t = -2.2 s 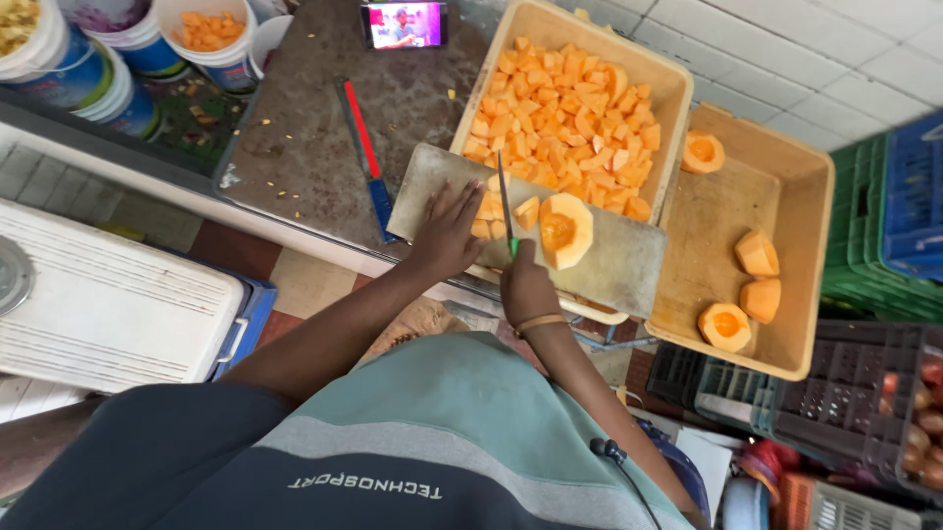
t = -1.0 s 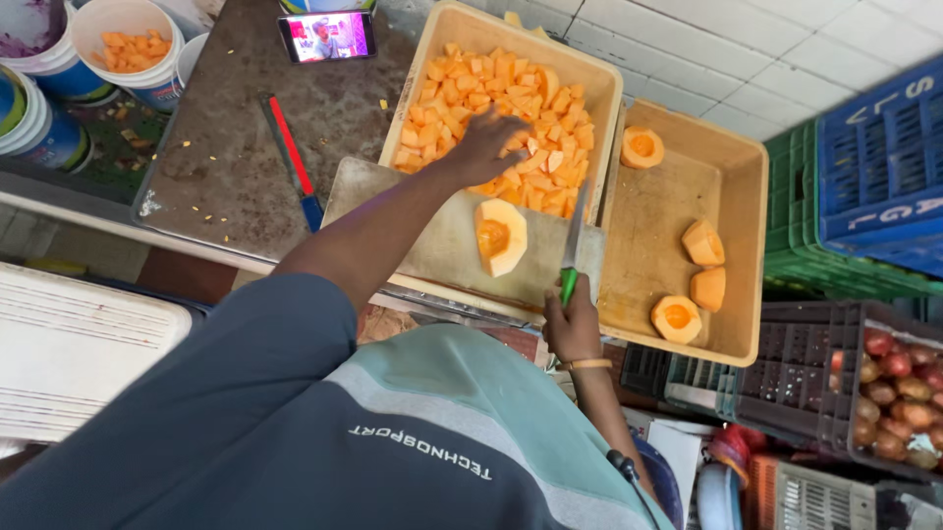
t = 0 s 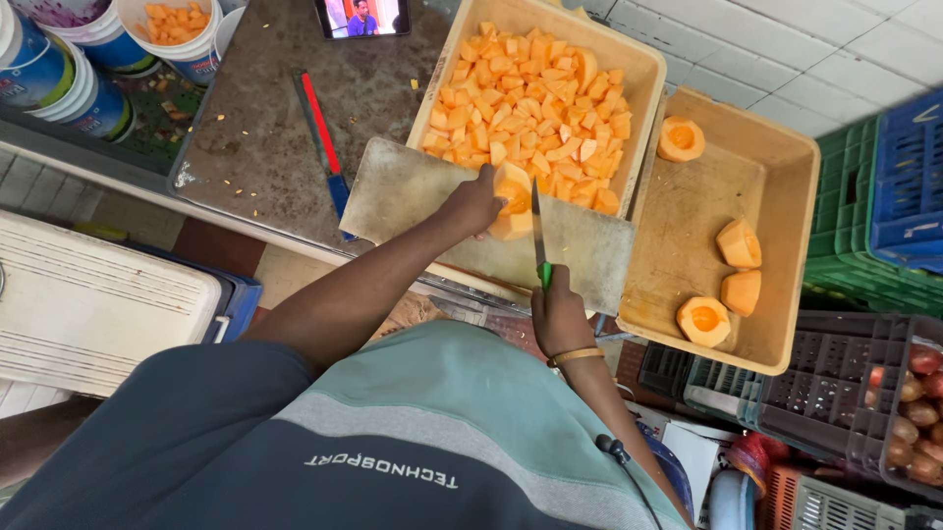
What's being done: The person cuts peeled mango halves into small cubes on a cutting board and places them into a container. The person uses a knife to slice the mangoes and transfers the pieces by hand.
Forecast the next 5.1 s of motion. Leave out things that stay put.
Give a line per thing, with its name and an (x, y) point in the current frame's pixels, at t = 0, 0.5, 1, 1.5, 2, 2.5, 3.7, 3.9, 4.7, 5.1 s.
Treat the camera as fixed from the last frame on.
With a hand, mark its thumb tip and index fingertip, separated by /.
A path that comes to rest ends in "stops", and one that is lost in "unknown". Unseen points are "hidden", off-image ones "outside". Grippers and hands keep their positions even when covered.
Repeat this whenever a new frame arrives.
green-handled knife: (539, 240) (521, 227) (513, 220) (536, 298) (583, 302) (575, 274) (529, 203) (509, 233) (486, 207) (454, 238)
peeled mango section: (511, 202) (518, 203) (521, 205) (521, 202) (529, 205) (534, 215) (483, 208) (487, 207) (451, 208) (455, 215)
left hand: (506, 202)/(493, 178) (506, 198)/(495, 166) (496, 193)/(497, 156) (500, 197)/(509, 147) (493, 209)/(541, 175) (492, 222)/(551, 191) (454, 220)/(458, 196) (459, 211)/(468, 192) (436, 224)/(432, 209) (429, 228)/(422, 213)
right hand: (536, 291)/(549, 275) (518, 254)/(530, 244) (513, 257)/(523, 243) (539, 338)/(546, 325) (568, 342)/(574, 339) (556, 317)/(568, 315) (525, 256)/(540, 245) (518, 263)/(525, 256) (483, 267)/(495, 259) (463, 284)/(471, 273)

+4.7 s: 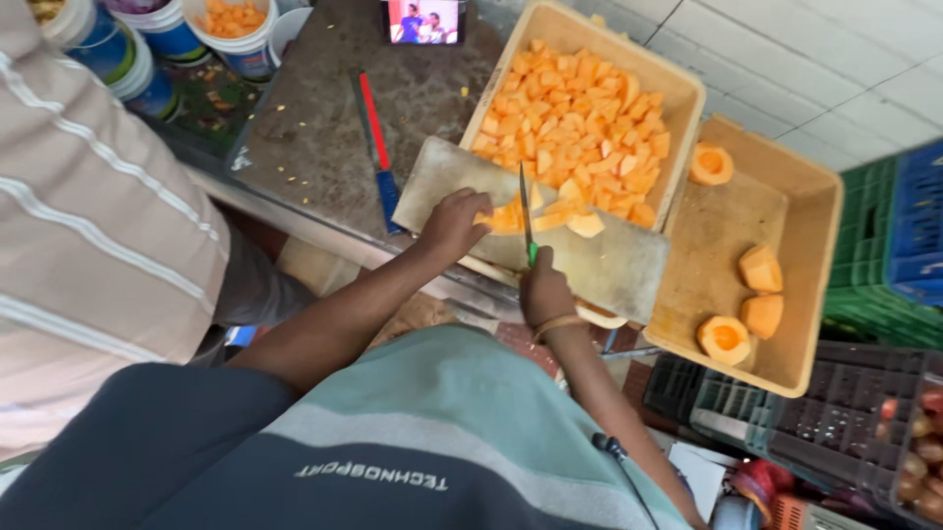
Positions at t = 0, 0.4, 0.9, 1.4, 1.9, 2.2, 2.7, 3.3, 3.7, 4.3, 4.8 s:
green-handled knife: (528, 224) (496, 251) (618, 293) (613, 297) (582, 233) (571, 265) (674, 342) (762, 322) (750, 282) (649, 228) (597, 252)
peeled mango section: (510, 219) (511, 226) (586, 236) (580, 238) (554, 229) (549, 221) hidden hidden hidden hidden hidden
peeled mango half: (723, 340) (723, 340) (723, 340) (723, 340) (723, 340) (723, 340) (723, 340) (755, 348) (736, 316) (619, 241) (617, 239)
left hand: (487, 234)/(485, 220) (477, 238)/(473, 224) (565, 232)/(570, 178) (556, 241)/(577, 216) (532, 234)/(532, 215) (533, 230)/(545, 203) (621, 195)/(628, 173) (626, 243)/(628, 235) (626, 253)/(619, 244) (586, 239)/(555, 214) (583, 238)/(548, 225)
right hand: (521, 281)/(531, 273) (501, 294)/(509, 285) (593, 331)/(601, 330) (605, 337)/(617, 327) (569, 294)/(581, 288) (579, 309)/(588, 294) (654, 366)/(663, 358) (723, 355)/(753, 352) (710, 312)/(730, 308) (651, 272)/(652, 261) (600, 280)/(604, 272)

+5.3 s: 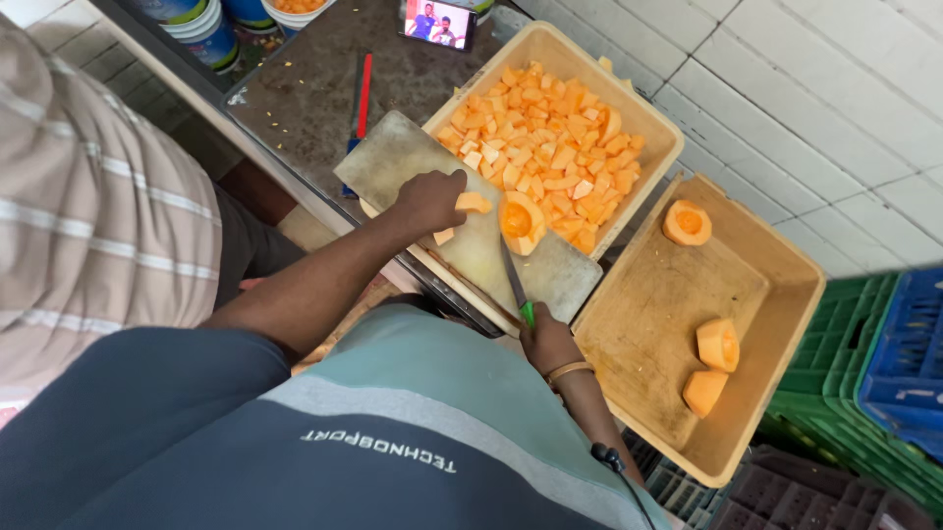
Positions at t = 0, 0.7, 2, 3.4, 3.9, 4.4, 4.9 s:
green-handled knife: (517, 287) (482, 239) (473, 248) (580, 262) (526, 272) (523, 269) (512, 263)
peeled mango half: (520, 222) (520, 222) (520, 222) (509, 227) (517, 235) stops
mango wedge: (463, 208) (462, 217) (478, 221) hidden hidden hidden hidden
left hand: (463, 220)/(457, 190) (462, 237)/(457, 219) (451, 242)/(446, 242) (488, 239)/(501, 218) (499, 263)/(501, 234) (499, 265)/(504, 235) (491, 267)/(502, 244)
right hand: (522, 322)/(532, 311) (500, 282)/(502, 278) (495, 290)/(499, 279) (559, 308)/(569, 300) (532, 309)/(538, 304) (530, 305)/(535, 299) (522, 303)/(529, 294)

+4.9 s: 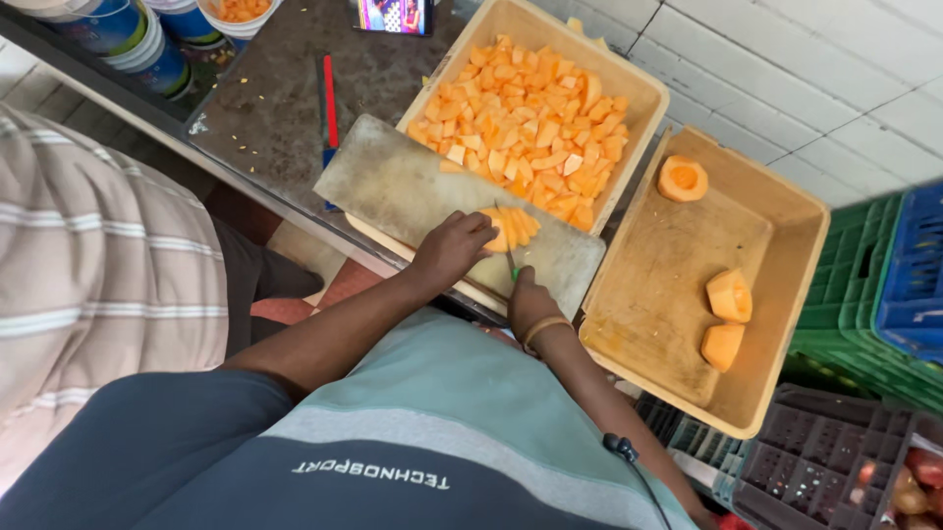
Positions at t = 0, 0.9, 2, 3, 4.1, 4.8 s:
green-handled knife: (508, 250) (505, 247) (528, 233) (612, 258) (713, 256) (664, 178)
peeled mango half: (510, 228) (516, 226) (513, 241) (557, 228) hidden hidden
peeled mango half: (728, 294) (728, 294) (728, 294) (728, 294) (707, 295) (565, 223)
left hand: (486, 257)/(494, 233) (477, 249)/(478, 240) (498, 236)/(488, 189) (552, 249)/(567, 228) (501, 248)/(505, 241) (499, 213)/(499, 209)
right hand: (524, 289)/(530, 279) (518, 296)/(526, 287) (523, 294)/(534, 281) (589, 297)/(600, 291) (674, 288)/(698, 290) (614, 227)/(623, 232)

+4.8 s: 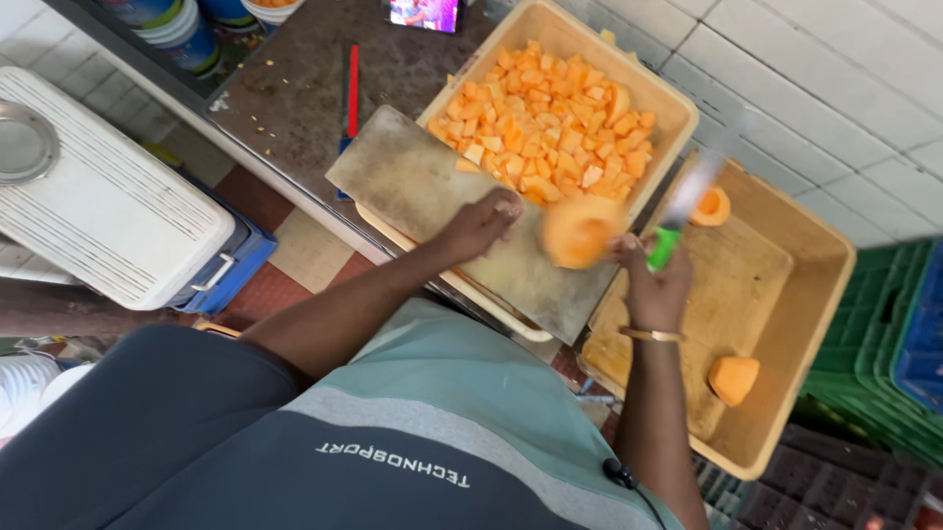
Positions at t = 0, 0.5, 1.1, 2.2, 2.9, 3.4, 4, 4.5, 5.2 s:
green-handled knife: (688, 199) (527, 225) (516, 246) (508, 230) (504, 248) (499, 228) (476, 259) (590, 244) (564, 260)
peeled mango half: (581, 233) (517, 210) (523, 222) (563, 238) (563, 238) (563, 238) (563, 238) (563, 238) (530, 237)
mango wedge: hidden hidden hidden (484, 224) (477, 218) (466, 226) (482, 227) (536, 187) hidden
left hand: (514, 214)/(514, 210) (499, 223)/(482, 204) (499, 229)/(486, 203) (483, 227)/(472, 197) (462, 222)/(472, 203) (462, 246)/(459, 216) (458, 241)/(457, 237) (559, 184)/(563, 131) (522, 235)/(503, 217)
right hand: (630, 243)/(638, 249) (529, 278)/(542, 266) (529, 291)/(531, 287) (512, 276)/(519, 264) (510, 296)/(525, 283) (503, 282)/(513, 272) (498, 295)/(505, 285) (570, 295)/(574, 293) (554, 312)/(566, 302)

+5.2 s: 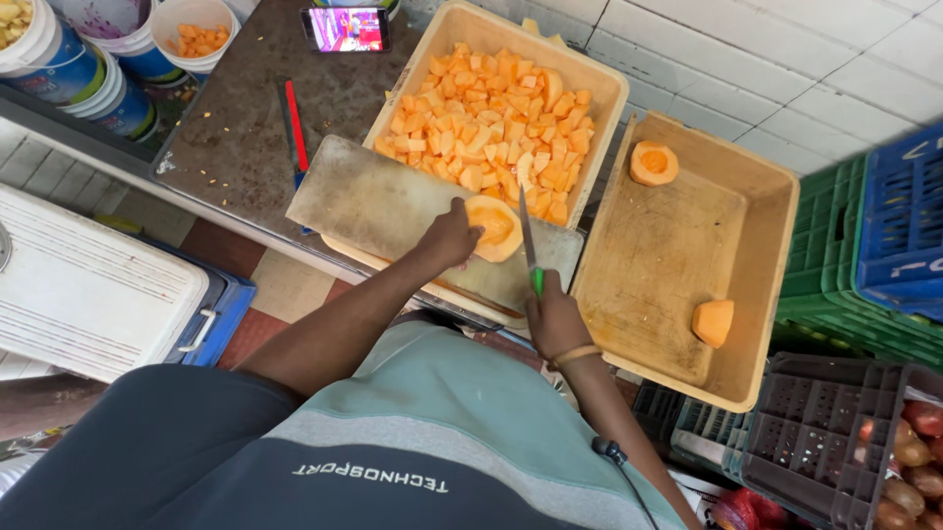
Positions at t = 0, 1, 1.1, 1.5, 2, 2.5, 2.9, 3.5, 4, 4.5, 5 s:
green-handled knife: (529, 243) (562, 250) (560, 260) (508, 251) (499, 253) (509, 291) (551, 243) (504, 257) (512, 267) (529, 280) (523, 168)
peeled mango half: (492, 228) (499, 241) (498, 238) (505, 229) (490, 235) (484, 242) (488, 241) (492, 225) (483, 226) (489, 229) (523, 142)
left hand: (484, 228)/(463, 214) (459, 250)/(525, 222) (463, 259)/(511, 214) (488, 270)/(479, 222) (478, 264)/(478, 220) (452, 244)/(441, 223) (471, 273)/(509, 243) (488, 258)/(478, 207) (464, 256)/(460, 250) (479, 238)/(460, 195) (514, 143)/(508, 108)
right hand: (530, 295)/(540, 283) (548, 294)/(556, 289) (548, 301)/(556, 296) (518, 285)/(524, 278) (503, 294)/(513, 286) (541, 330)/(538, 314) (560, 291)/(566, 289) (516, 290)/(524, 285) (521, 309)/(532, 300) (549, 295)/(560, 287) (531, 173)/(549, 166)

